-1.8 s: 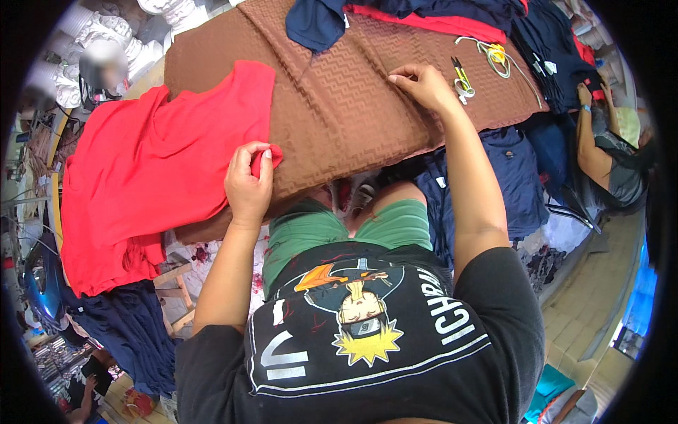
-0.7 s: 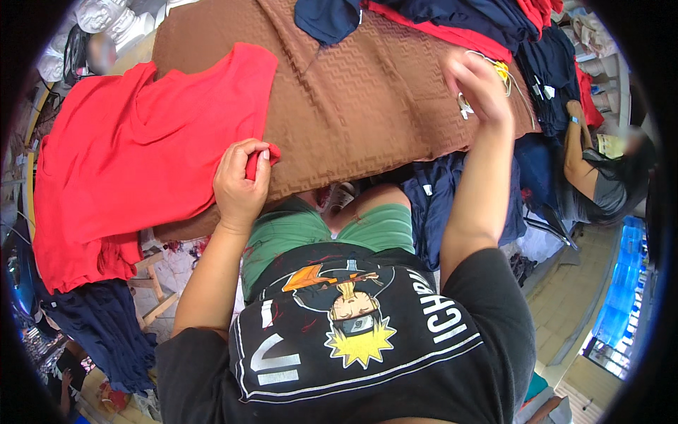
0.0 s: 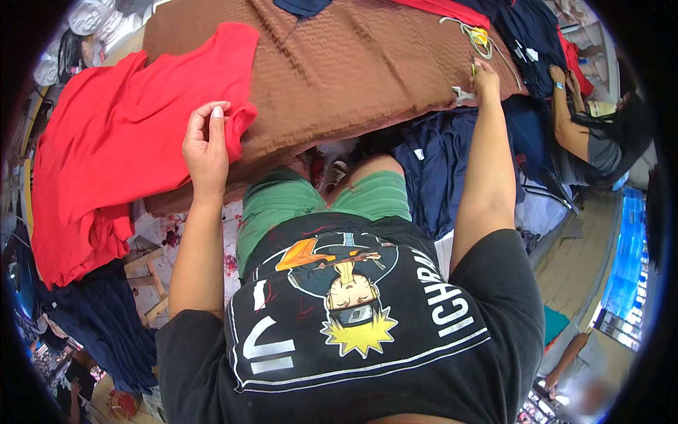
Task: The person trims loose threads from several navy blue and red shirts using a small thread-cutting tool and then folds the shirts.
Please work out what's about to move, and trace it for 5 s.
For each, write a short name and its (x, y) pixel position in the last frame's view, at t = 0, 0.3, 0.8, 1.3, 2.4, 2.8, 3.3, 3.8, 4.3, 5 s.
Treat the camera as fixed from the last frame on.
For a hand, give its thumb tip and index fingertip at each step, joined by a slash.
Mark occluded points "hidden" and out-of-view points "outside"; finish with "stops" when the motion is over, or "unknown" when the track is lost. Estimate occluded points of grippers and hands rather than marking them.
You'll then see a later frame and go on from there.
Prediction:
yellow and black thread snips: (474, 72) (473, 86) (460, 80) hidden hidden hidden hidden hidden hidden (424, 60)
left hand: (220, 108)/(224, 102) (367, 117)/(365, 101) (413, 234)/(421, 227) (334, 200)/(335, 193) (330, 219)/(333, 209) (304, 158)/(289, 136) (337, 151)/(322, 138) (306, 161)/(304, 146) (350, 194)/(348, 183) (226, 210)/(225, 194)
right hand: (470, 56)/(468, 60) (456, 84)/(461, 89) (442, 81)/(439, 89) (446, 64)/(451, 61) (445, 63)/(450, 62) (443, 62)/(449, 61) (442, 63)/(445, 65) (444, 63)/(448, 64) (444, 62)/(450, 64) (418, 59)/(424, 61)

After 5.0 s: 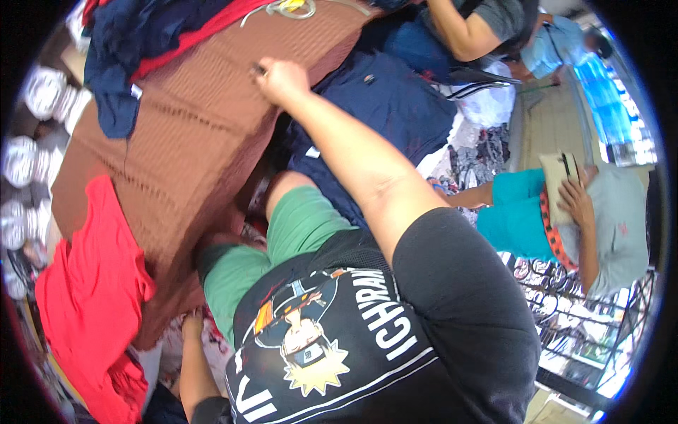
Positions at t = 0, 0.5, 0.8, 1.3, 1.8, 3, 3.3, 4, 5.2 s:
yellow and black thread snips: (258, 70) (271, 69) (288, 66) (146, 208) (129, 246) (166, 278) (165, 276) (257, 58) (232, 57)
red sleeveless shirt: (95, 297) (95, 297) (95, 297) (95, 297) (96, 296) (127, 282) (127, 281) (124, 265) hidden
left hand: (200, 301)/(193, 288) (228, 282)/(228, 287) (202, 370)/(195, 370) (157, 304)/(144, 289) (133, 263)/(131, 249) (86, 249)/(77, 254) (84, 252)/(75, 256) (32, 264)/(33, 258) unknown
right hand: (251, 74)/(261, 70) (270, 73)/(276, 70) (283, 69)/(286, 64) (171, 183)/(162, 167) (155, 220)/(154, 219) (193, 265)/(182, 267) (190, 268)/(181, 269) (248, 33)/(256, 38) unknown

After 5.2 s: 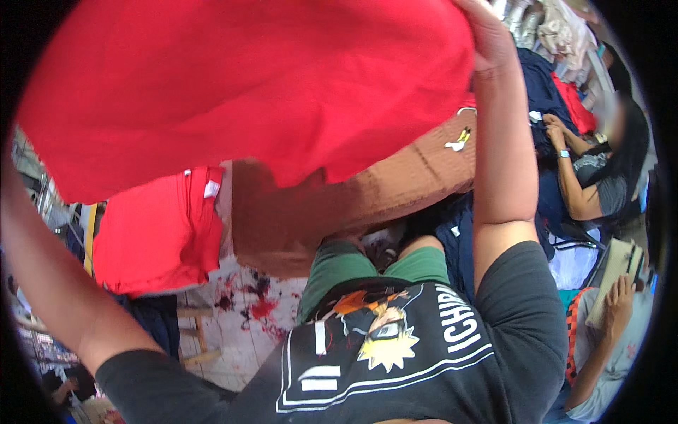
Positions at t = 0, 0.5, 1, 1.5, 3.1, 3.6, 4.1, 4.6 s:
red sleeveless shirt: (254, 79) (330, 154) (323, 158) (337, 169) (315, 150) (304, 169) stops
red sleeveless shirt: (148, 233) (148, 233) (148, 233) (148, 233) (148, 233) (133, 229) (142, 186) (284, 153)
left hand: (81, 25)/(89, 19) (217, 144)/(215, 136) (222, 192)/(223, 194) (248, 211)/(239, 210) (210, 178)/(212, 173) (193, 217)/(174, 210) (105, 124)/(113, 110) (209, 14)/(212, 15)
right hand: outside (411, 119)/(413, 116) (419, 140)/(414, 141) (421, 143)/(408, 136) (446, 118)/(443, 112) (424, 131)/(424, 125) (258, 181)/(248, 141) (363, 105)/(364, 110)

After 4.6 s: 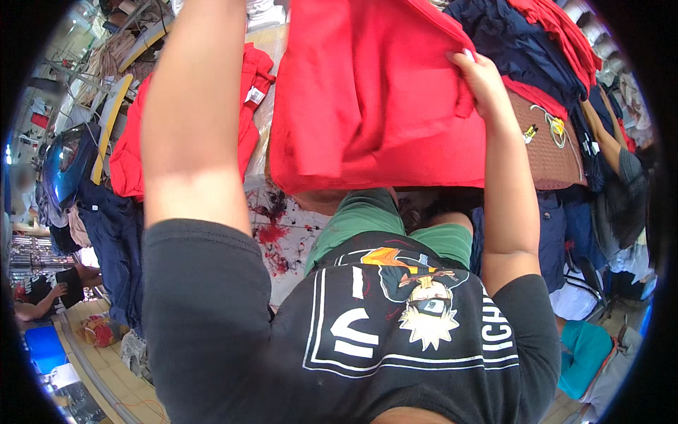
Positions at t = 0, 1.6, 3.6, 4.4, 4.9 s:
red sleeveless shirt: (360, 74) outside (400, 168) stops
red sleeveless shirt: (129, 154) (129, 154) (314, 85) (391, 92) (411, 68)

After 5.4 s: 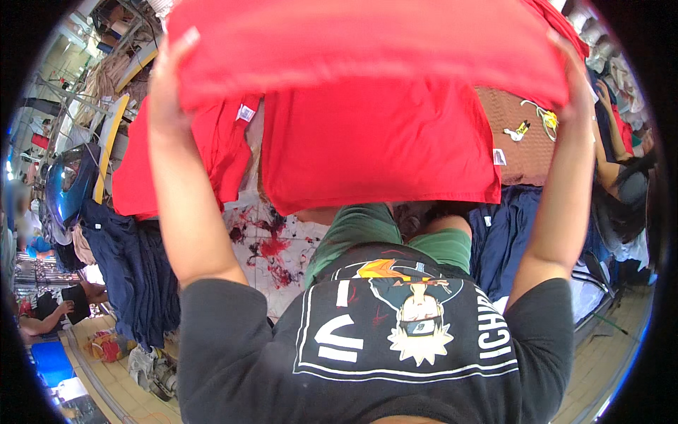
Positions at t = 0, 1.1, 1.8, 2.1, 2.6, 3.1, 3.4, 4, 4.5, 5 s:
red sleeveless shirt: (366, 37) (406, 182) (406, 182) (406, 182) (406, 182) (406, 182) (406, 182) hidden hidden hidden
red sleeveless shirt: (207, 154) (180, 141) (327, 104) (360, 104) (351, 63) (364, 75) (367, 79) (382, 125) stops
red sleeveless shirt: hidden hidden hidden (176, 142) (176, 142) (176, 142) (176, 142) (176, 142) (189, 103) (283, 51)
left hand: (191, 33)/(199, 19) (131, 114)/(140, 108) outside (313, 198)/(292, 159) (127, 61)/(148, 43) unknown
right hand: (551, 35)/(535, 30) (398, 118)/(405, 110) (406, 87)/(408, 85) (429, 125)/(436, 117) (574, 42)/(558, 33) unknown

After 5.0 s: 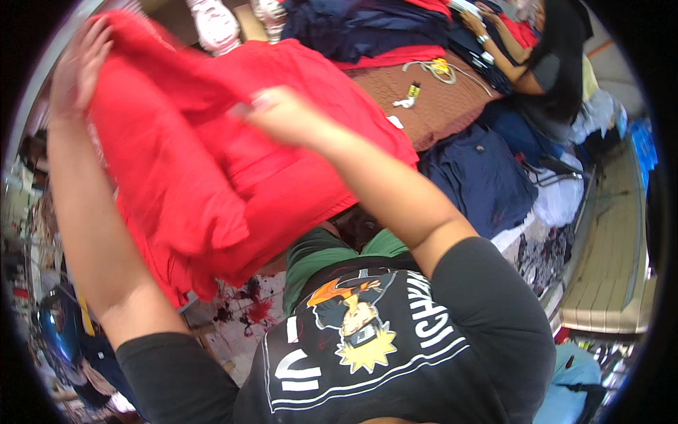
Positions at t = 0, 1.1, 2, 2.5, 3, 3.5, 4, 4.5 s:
red sleeveless shirt: (169, 148) (283, 99) (255, 138) (211, 106) (266, 175) (244, 176) stops
red sleeveless shirt: hidden (147, 246) (147, 246) (147, 246) (147, 246) (132, 256) (86, 274) (188, 186)
left hand: (81, 32)/(90, 20) (116, 215)/(143, 176) (108, 110)/(128, 103) (74, 179)/(75, 166) (213, 257)/(214, 252) (171, 272)/(155, 276) unknown
right hand: (231, 116)/(251, 125) outside outside (420, 2)/(402, 1) (404, 130)/(398, 126) (393, 101)/(395, 98) (177, 264)/(150, 202) (309, 67)/(300, 68)

